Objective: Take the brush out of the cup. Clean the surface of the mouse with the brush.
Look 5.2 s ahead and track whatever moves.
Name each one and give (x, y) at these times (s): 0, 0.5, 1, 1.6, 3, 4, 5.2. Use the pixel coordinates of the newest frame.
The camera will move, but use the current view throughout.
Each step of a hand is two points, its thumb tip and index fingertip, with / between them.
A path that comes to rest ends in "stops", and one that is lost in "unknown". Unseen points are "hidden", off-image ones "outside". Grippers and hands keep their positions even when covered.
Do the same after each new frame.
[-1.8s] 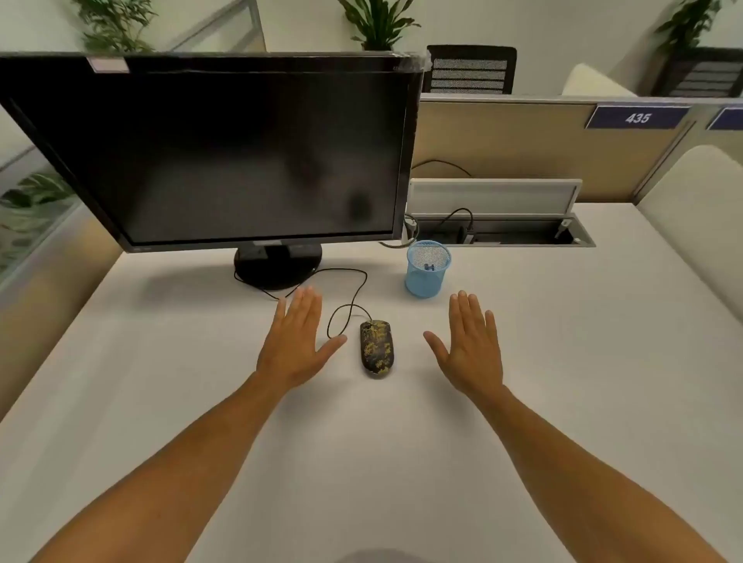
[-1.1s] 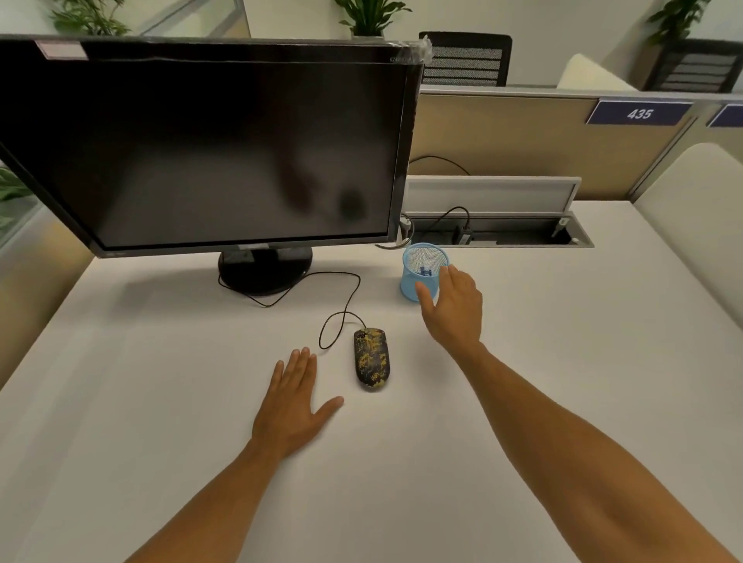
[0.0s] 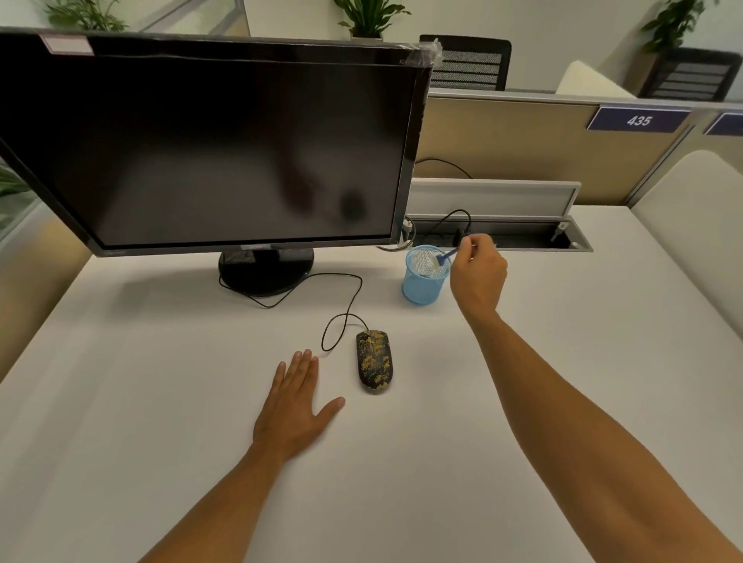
small blue brush: (452, 253) (444, 305) (446, 354) (456, 378) (471, 426) outside outside
black wired mouse with yellow dust: (374, 360) (374, 360) (374, 360) (377, 360) (389, 415) outside outside
left hand: (339, 396)/(310, 353) (340, 399)/(311, 354) (360, 412)/(338, 350) (388, 399)/(370, 321) (410, 463)/(381, 372) outside/(374, 558) outside
right hand: (469, 239)/(467, 245) (471, 291)/(466, 302) (460, 349)/(455, 354) (466, 379)/(462, 380) (478, 423)/(473, 424) outside outside

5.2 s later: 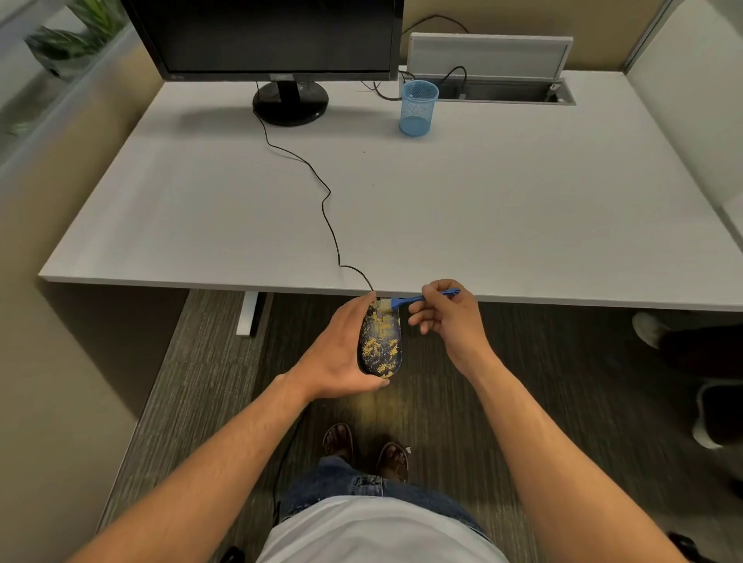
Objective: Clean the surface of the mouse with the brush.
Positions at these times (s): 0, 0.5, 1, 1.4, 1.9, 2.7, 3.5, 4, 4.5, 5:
small blue brush: (418, 298) (428, 303) (417, 303) (412, 305) (399, 311) (402, 307) (399, 312) (407, 314) (408, 318) (399, 324)
black wired mouse with yellow dust: (380, 338) (381, 346) (364, 343) (354, 339) (343, 345) (344, 343) (347, 339) (350, 337) stops
left hand: (392, 382)/(377, 293) (391, 388)/(375, 300) (373, 386)/(363, 295) (362, 381)/(354, 293) (348, 388)/(345, 298) (351, 386)/(345, 297) (355, 379)/(347, 292) (358, 378)/(348, 290) stops
right hand: (425, 287)/(422, 290) (436, 293)/(433, 296) (426, 293)/(423, 296) (420, 295)/(416, 298) (408, 303)/(404, 304) (412, 297)/(407, 299) (410, 304)/(406, 306) (416, 305)/(412, 306) (416, 309)/(412, 311) (408, 315)/(403, 317)

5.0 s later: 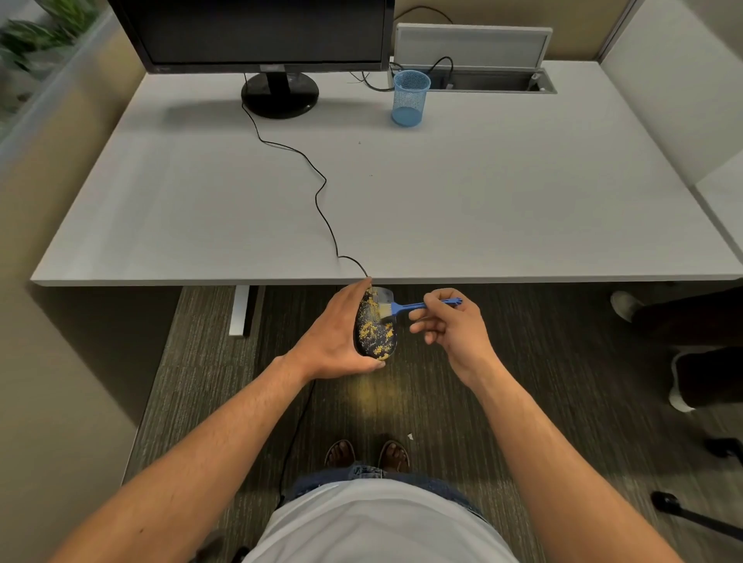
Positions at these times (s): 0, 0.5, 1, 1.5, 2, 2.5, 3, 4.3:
small blue brush: (419, 305) (420, 306) (427, 306) (433, 306) (428, 303) (420, 304) (425, 310) (434, 314)
right hand: (428, 297)/(422, 299) (428, 297)/(423, 300) (435, 297)/(430, 297) (442, 297)/(438, 298) (438, 294)/(433, 297) (429, 294)/(424, 297) (434, 301)/(428, 303) (443, 305)/(438, 307)

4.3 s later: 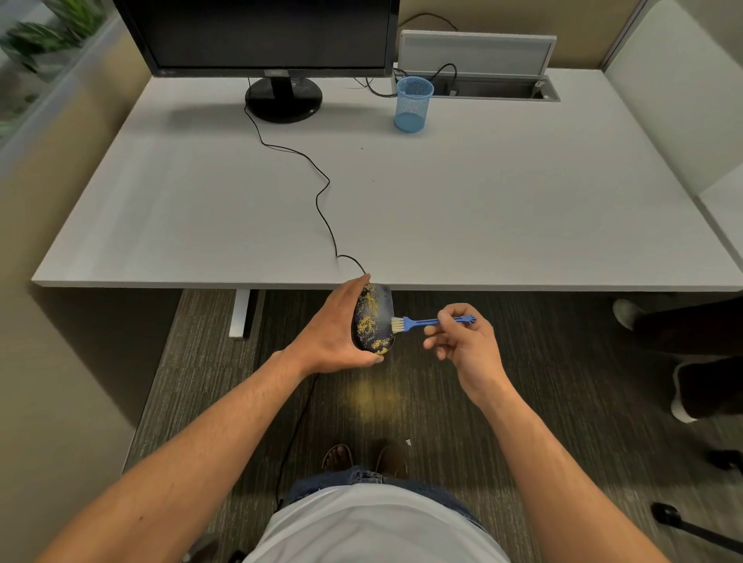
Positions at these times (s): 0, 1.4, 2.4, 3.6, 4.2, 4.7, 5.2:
small blue brush: (432, 323) (412, 332) (412, 279) (415, 357) (420, 358) (431, 347) (427, 343)
right hand: (441, 313)/(437, 315) (409, 331)/(406, 321) (415, 271)/(410, 272) (417, 361)/(415, 352) (427, 361)/(420, 350) (434, 351)/(428, 340) (431, 343)/(425, 338)

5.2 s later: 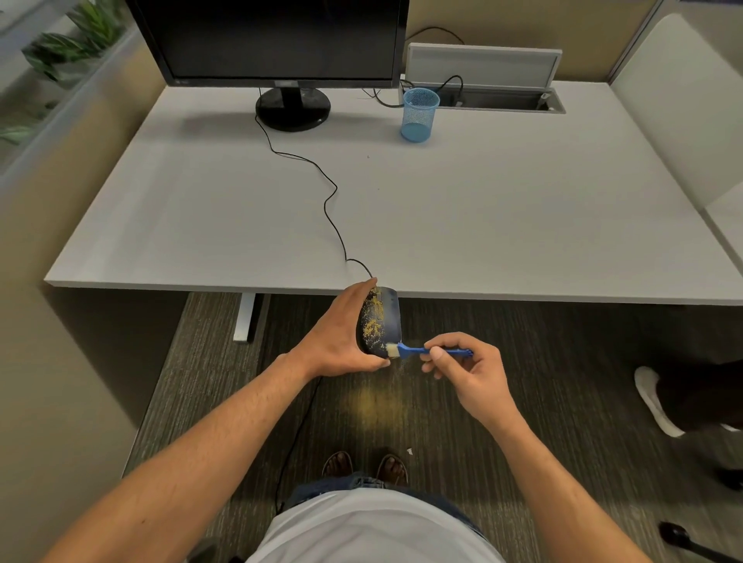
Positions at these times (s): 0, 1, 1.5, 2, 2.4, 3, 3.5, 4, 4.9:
small blue brush: (427, 351) (406, 314) (416, 309) (406, 310) (411, 299) (409, 315) (409, 316) (414, 339) (406, 358)
right hand: (431, 350)/(425, 345) (412, 321)/(404, 310) (419, 318)/(413, 306) (409, 318)/(402, 307) (413, 306)/(408, 297) (412, 322)/(406, 311) (411, 323)/(404, 313) (414, 345)/(409, 336) (401, 362)/(399, 355)

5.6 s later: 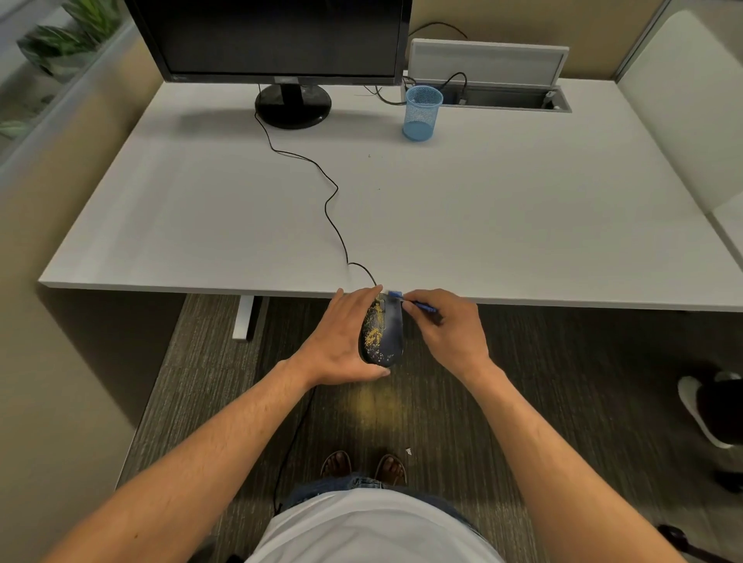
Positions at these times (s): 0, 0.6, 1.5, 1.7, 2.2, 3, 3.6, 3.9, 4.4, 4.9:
small blue brush: (411, 302) (415, 370) (428, 370) (430, 321) (417, 335) (436, 321) (423, 325) (423, 348) (405, 367) (399, 345)
black wired mouse with yellow dust: (382, 330) (381, 327) (378, 327) (384, 331) (380, 329) (383, 326) (377, 322) (378, 316) stops
left hand: (394, 369)/(381, 284) (394, 365)/(378, 282) (393, 365)/(375, 281) (396, 370)/(381, 285) (393, 365)/(374, 282) (396, 366)/(381, 282) (390, 360)/(374, 279) (392, 354)/(373, 275) stops
right hand: (407, 304)/(406, 293) (411, 381)/(411, 369) (426, 374)/(422, 364) (429, 328)/(424, 313) (414, 343)/(408, 326) (435, 329)/(432, 315) (422, 331)/(417, 316) (422, 357)/(419, 340) (401, 372)/(400, 360) (400, 346)/(393, 337)

